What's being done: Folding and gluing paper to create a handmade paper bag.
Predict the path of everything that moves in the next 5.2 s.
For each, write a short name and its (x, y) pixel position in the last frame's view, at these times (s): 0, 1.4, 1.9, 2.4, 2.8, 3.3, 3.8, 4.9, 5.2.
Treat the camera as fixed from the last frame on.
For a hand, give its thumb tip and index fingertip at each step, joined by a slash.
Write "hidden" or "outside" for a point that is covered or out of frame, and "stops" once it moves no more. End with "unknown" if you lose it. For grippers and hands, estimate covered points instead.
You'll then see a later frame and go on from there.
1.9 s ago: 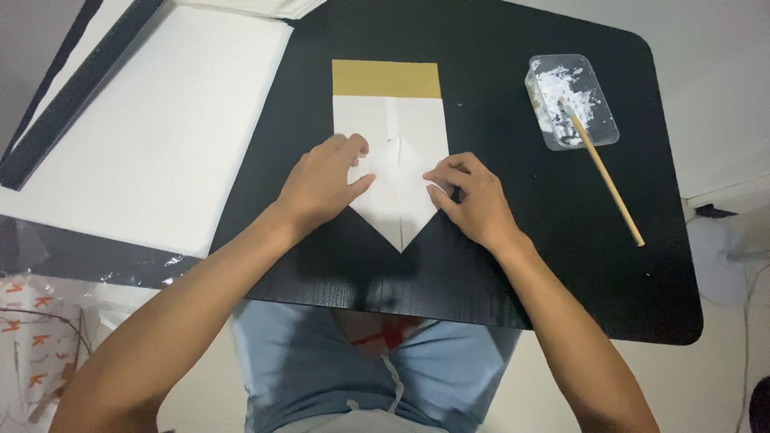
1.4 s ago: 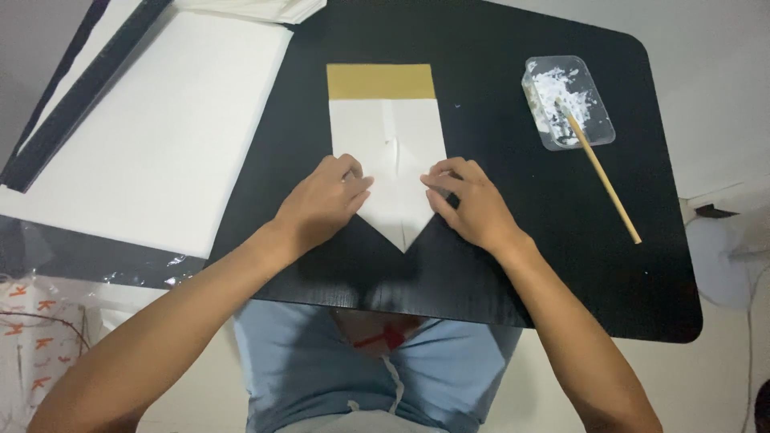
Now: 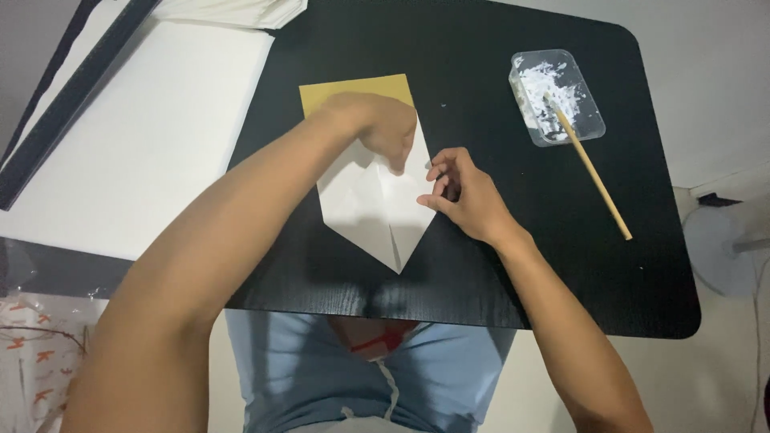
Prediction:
wooden glue brush: (588, 167) (588, 167) (588, 167) (588, 167) (588, 167) (588, 167) (588, 167) (641, 107) (582, 107)
left hand: (399, 165)/(397, 164) (357, 170)/(364, 145) (369, 155)/(375, 139) (392, 159)/(384, 139) (381, 148)/(379, 141) (379, 147)/(379, 142) (373, 169)/(372, 146) (370, 174)/(376, 156) (370, 175)/(377, 158)
right hand: (423, 201)/(435, 165) (422, 202)/(428, 165) (422, 203)/(428, 163) (424, 203)/(428, 162) (423, 204)/(426, 164) (423, 203)/(426, 164) (437, 199)/(437, 162) (688, 128)/(664, 118) (655, 123)/(632, 120)

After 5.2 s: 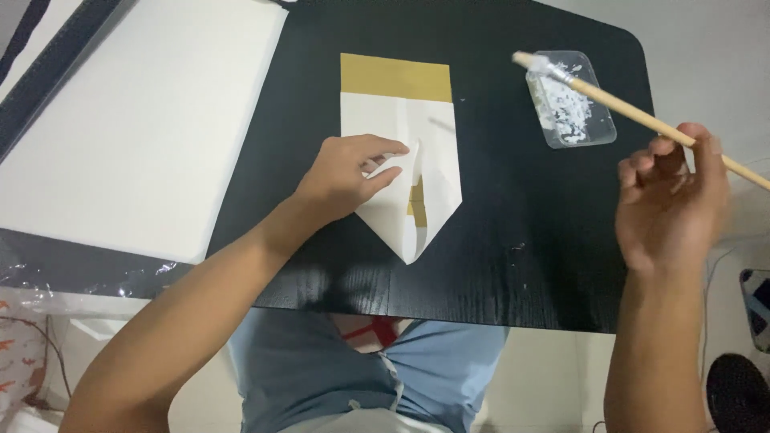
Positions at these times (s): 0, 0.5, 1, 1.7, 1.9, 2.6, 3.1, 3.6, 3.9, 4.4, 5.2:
wooden glue brush: (644, 119) (592, 149) (583, 158) (586, 149) (583, 143) (570, 105) (593, 96) (629, 102) (633, 104) (658, 133) (603, 151)
left hand: (399, 169)/(405, 152) (399, 165)/(400, 153) (400, 165)/(400, 156) (398, 165)/(398, 157) (401, 165)/(400, 156) (403, 170)/(395, 151) (426, 179)/(407, 136) (421, 145)/(418, 140) (419, 141)/(419, 142) (392, 173)/(389, 150) (387, 167)/(384, 158)
right hand: (707, 139)/(682, 134) (611, 145)/(603, 141) (573, 150)/(562, 146) (579, 143)/(573, 135) (596, 132)/(589, 129) (555, 97)/(539, 102) (645, 80)/(624, 82) (710, 106)/(689, 101) (716, 112)/(694, 107) (656, 141)/(646, 127) (675, 166)/(682, 124)

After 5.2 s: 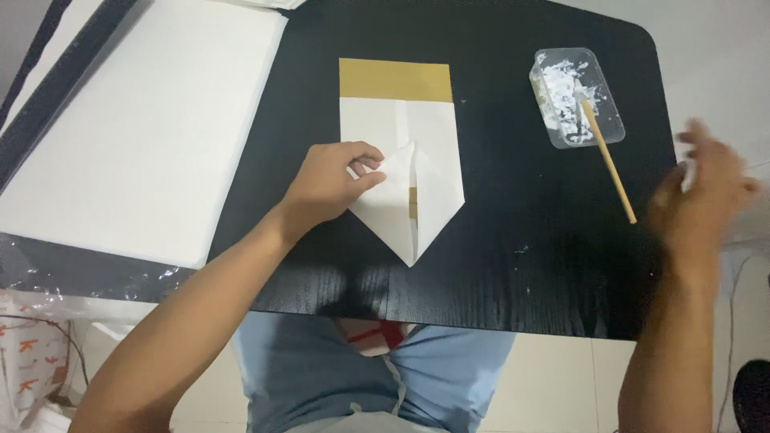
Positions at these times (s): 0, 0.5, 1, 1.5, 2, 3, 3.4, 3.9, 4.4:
white paper bag with gold band: (402, 153) (401, 153) (403, 152) (401, 153) (402, 155) (399, 145) (399, 141) stops
left hand: (383, 172)/(381, 163) (378, 175)/(380, 171) (390, 166)/(388, 143) (436, 166)/(431, 158) (392, 153)/(387, 150) (401, 134)/(407, 131) (404, 130)/(409, 129) (403, 126)/(410, 128) (405, 119)/(410, 125)
right hand: (682, 167)/(688, 123) (432, 186)/(432, 175) (438, 182)/(438, 153) (443, 191)/(456, 159) (443, 180)/(440, 168) (416, 133)/(408, 133) stops

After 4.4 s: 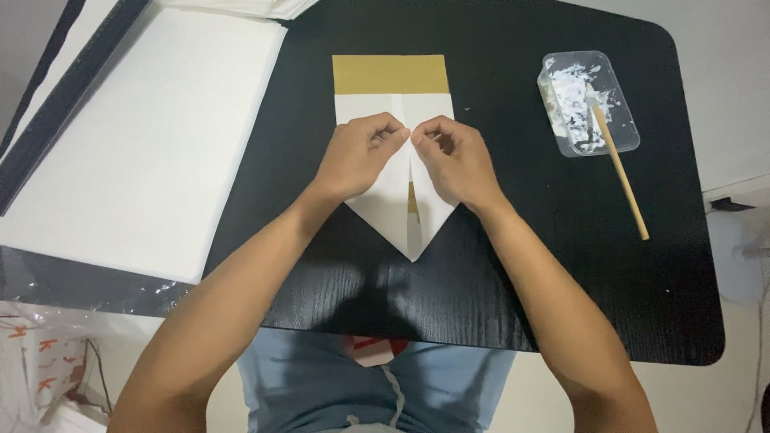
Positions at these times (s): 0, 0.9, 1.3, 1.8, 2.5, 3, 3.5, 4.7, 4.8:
left hand: (403, 129)/(410, 135) (379, 165)/(378, 159) (369, 166)/(379, 157) (368, 171)/(379, 166) (373, 195)/(378, 197) (405, 212)/(393, 195) (392, 221)/(391, 211) (388, 212)/(392, 215) (389, 211)/(392, 214)
right hand: (418, 137)/(410, 137) (437, 170)/(435, 160) (437, 167)/(434, 163) (440, 172)/(435, 167) (430, 190)/(430, 189) (443, 219)/(421, 213) (450, 220)/(419, 214) (437, 211)/(426, 206) (431, 216)/(422, 205)

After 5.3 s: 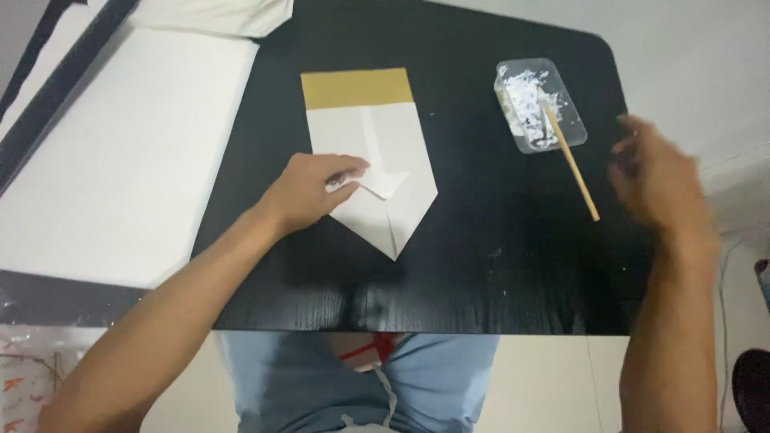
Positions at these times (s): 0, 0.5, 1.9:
wooden glue brush: (568, 154) (640, 122) (632, 110)
right hand: (608, 176)/(611, 122) (648, 117)/(636, 118) (640, 96)/(631, 114)

